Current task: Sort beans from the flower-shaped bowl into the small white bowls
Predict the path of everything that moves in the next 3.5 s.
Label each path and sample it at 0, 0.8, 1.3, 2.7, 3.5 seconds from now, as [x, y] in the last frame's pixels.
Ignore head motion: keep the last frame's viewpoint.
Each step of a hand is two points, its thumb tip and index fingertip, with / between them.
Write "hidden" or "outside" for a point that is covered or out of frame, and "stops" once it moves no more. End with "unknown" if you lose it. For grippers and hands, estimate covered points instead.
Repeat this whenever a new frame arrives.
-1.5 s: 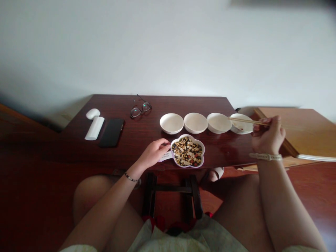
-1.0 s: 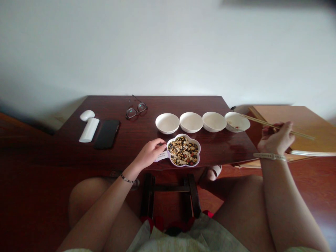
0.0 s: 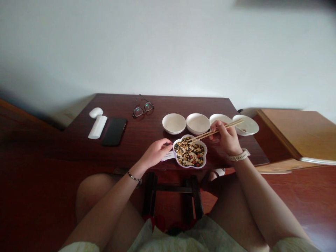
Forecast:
pair of wooden chopsticks: [215, 131] [209, 133] [210, 132] [207, 133] [206, 134]
right hand: [219, 122]/[214, 132] [213, 124]/[208, 134] [213, 123]/[209, 133] [210, 124]/[205, 133] [209, 125]/[204, 134]

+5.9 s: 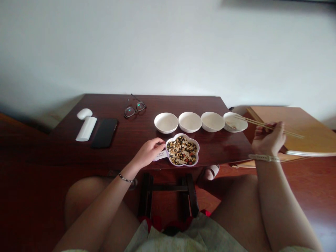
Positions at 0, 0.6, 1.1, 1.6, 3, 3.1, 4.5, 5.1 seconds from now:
pair of wooden chopsticks: [268, 127] [209, 133] [199, 132] [202, 130] [269, 130] [256, 127] [208, 137] [207, 138]
right hand: [282, 122]/[273, 127] [214, 122]/[208, 132] [201, 123]/[197, 132] [207, 120]/[203, 130] [281, 125]/[274, 130] [267, 118]/[259, 128] [206, 133]/[202, 142] [204, 134]/[201, 143]

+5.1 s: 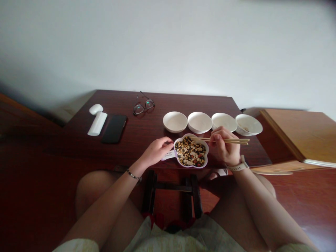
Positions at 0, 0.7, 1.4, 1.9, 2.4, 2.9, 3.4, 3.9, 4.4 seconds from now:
pair of wooden chopsticks: [219, 140] [218, 140] [219, 136] [248, 130] [296, 132] [250, 128] [222, 135] [223, 133] [237, 129]
right hand: [215, 136]/[212, 144] [215, 136]/[211, 144] [227, 125]/[220, 138] [261, 119]/[253, 131] [305, 110]/[284, 124] [263, 118]/[251, 128] [222, 128]/[216, 138] [226, 125]/[220, 136] [246, 118]/[239, 127]

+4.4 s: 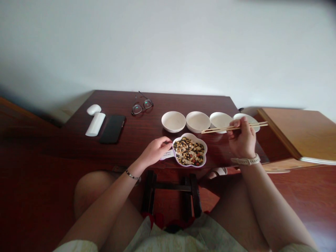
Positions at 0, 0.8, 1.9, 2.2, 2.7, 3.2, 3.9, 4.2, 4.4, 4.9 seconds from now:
pair of wooden chopsticks: [235, 128] hidden [223, 131] [217, 132] [221, 134] [219, 135] [220, 135] [218, 137] [217, 136] [230, 129]

